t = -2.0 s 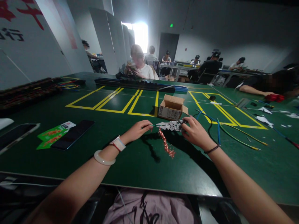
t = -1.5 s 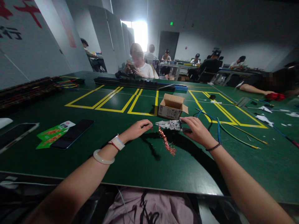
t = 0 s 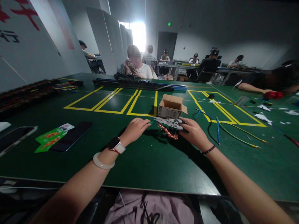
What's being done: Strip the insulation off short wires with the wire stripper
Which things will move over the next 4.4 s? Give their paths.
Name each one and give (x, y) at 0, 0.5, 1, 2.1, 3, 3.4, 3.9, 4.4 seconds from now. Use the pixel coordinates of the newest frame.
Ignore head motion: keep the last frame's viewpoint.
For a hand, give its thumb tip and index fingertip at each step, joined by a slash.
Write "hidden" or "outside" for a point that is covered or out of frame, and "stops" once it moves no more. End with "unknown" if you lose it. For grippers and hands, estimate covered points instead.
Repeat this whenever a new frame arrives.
right hand: (181, 131)/(177, 128) (184, 130)/(180, 124) (183, 131)/(179, 126) (184, 130)/(178, 126) (179, 133)/(176, 132) (181, 132)/(177, 127) (180, 132)/(177, 127) (180, 131)/(177, 118)

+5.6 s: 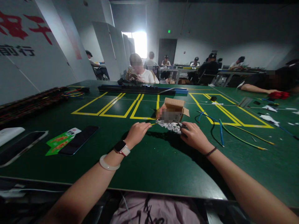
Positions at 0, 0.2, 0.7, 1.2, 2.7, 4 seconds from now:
yellow-green wire with frayed copper end: (156, 123) (157, 124) (156, 123) (156, 123) (159, 129) (159, 129)
right hand: (182, 135)/(181, 132) (182, 135)/(180, 131) (180, 134)/(180, 132) (182, 134)/(178, 123) (185, 134)/(180, 131) (181, 134)/(180, 129)

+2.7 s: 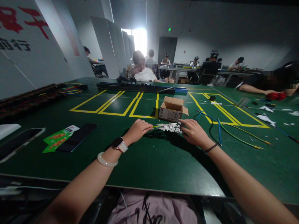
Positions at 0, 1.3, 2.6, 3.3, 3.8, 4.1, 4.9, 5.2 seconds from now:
right hand: (184, 132)/(179, 129) (180, 133)/(179, 127) (185, 131)/(177, 123) (182, 131)/(180, 131) (180, 132)/(176, 131) (180, 132)/(176, 131) (179, 134)/(178, 132) (179, 133)/(177, 128)

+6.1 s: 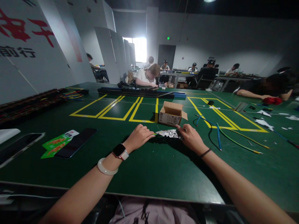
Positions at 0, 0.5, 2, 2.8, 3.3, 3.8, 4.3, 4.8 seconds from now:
right hand: (184, 134)/(177, 126) (183, 136)/(176, 128) (183, 135)/(177, 129) (180, 134)/(176, 131) (182, 134)/(180, 134) (183, 133)/(177, 127) (183, 136)/(175, 128) (182, 133)/(178, 126)

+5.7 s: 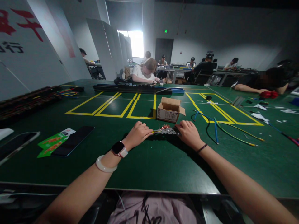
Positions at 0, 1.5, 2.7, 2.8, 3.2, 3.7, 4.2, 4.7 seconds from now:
right hand: (179, 131)/(176, 127) (182, 131)/(174, 125) (183, 129)/(177, 122) (184, 129)/(178, 121) (183, 129)/(176, 122) (179, 130)/(175, 125) (180, 130)/(178, 128) (181, 128)/(177, 124)

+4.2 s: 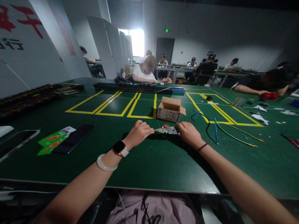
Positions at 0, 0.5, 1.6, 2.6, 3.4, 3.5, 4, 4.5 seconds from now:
metal wire stripper: (174, 130) (174, 129) (172, 128) (172, 131) (172, 131) (171, 130) (172, 128) (180, 122)
left hand: (152, 132)/(154, 131) (154, 134)/(155, 133) (152, 132)/(153, 132) (153, 133)/(152, 133) (152, 134)/(152, 133) (153, 134)/(153, 134) (156, 135)/(157, 141) (156, 133)/(155, 135)
right hand: (180, 130)/(178, 128) (181, 128)/(177, 124) (180, 127)/(174, 121) (179, 130)/(177, 130) (180, 129)/(174, 124) (180, 129)/(174, 124) (181, 127)/(175, 120) (185, 128)/(183, 114)

